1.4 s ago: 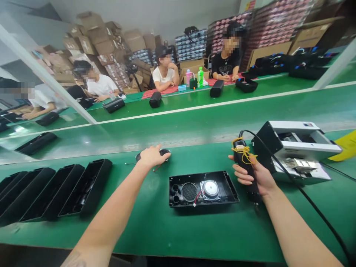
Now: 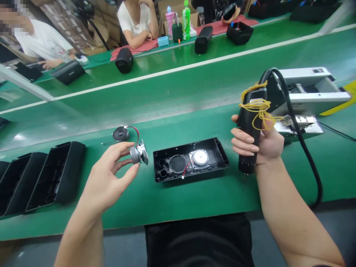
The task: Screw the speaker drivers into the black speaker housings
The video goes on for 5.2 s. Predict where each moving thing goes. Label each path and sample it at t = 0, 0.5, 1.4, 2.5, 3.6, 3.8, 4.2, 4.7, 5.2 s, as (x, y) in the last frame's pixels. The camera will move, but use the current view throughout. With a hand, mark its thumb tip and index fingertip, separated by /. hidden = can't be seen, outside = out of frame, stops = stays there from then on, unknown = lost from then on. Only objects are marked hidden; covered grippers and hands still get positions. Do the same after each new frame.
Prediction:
black electric screwdriver with yellow cord: (251, 128) (253, 126) (251, 128) (249, 126) hidden outside outside outside hidden
round speaker driver with red wire: (139, 154) (174, 166) (176, 163) (177, 164) (192, 163) (199, 162) stops
left hand: (140, 163)/(137, 145) (163, 169)/(175, 160) (172, 169)/(177, 157) (174, 170)/(179, 158) (186, 172)/(195, 160) (193, 170)/(202, 160) (192, 171)/(202, 160) (192, 170)/(200, 159) (194, 173)/(202, 160)
right hand: (259, 117)/(233, 120) (270, 116)/(235, 118) (267, 117)/(234, 119) (264, 118)/(232, 119) unknown

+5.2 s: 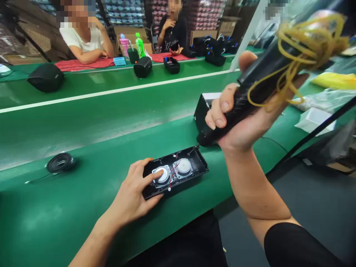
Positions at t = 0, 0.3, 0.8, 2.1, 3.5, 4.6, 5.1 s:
black electric screwdriver with yellow cord: (267, 78) (193, 97) (171, 115) (159, 124) (289, 83) (215, 87) (161, 124)
round speaker driver with red wire: (161, 176) (162, 176) (161, 176) (161, 176) (171, 175) stops
left hand: (157, 190)/(162, 174) (158, 191)/(162, 173) (159, 191)/(162, 174) (158, 190)/(162, 174) (162, 188)/(167, 176) (167, 195)/(169, 179) (167, 196)/(169, 179)
right hand: (328, 60)/(244, 57) (209, 96)/(173, 91) (180, 115)/(166, 126) (167, 130)/(156, 134) (314, 79)/(266, 77) (257, 77)/(191, 73) (171, 125)/(145, 120)

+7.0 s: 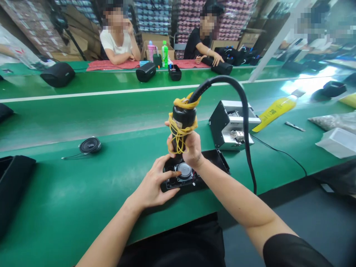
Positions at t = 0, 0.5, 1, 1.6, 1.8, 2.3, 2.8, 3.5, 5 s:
black electric screwdriver with yellow cord: (181, 130) (326, 92) (305, 101) (325, 106) (328, 104) (348, 87) (306, 101) (322, 105) (247, 139)
right hand: (195, 129)/(173, 131) outside/(298, 89) (339, 98)/(288, 93) outside/(311, 91) outside/(319, 78) outside/(310, 95) (334, 102)/(285, 96) outside/(291, 100) (268, 145)/(226, 137)

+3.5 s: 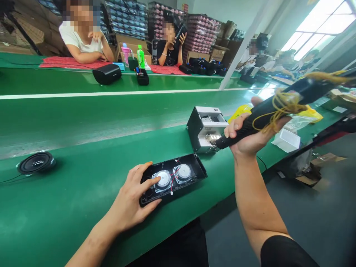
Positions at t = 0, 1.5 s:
black electric screwdriver with yellow cord: (267, 113) (215, 145)
right hand: (297, 114)/(247, 109) (231, 151)/(197, 144)

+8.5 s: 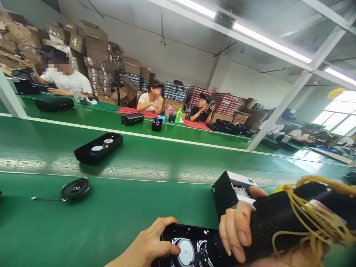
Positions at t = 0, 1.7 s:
left hand: (172, 261)/(180, 253) outside/(184, 266)

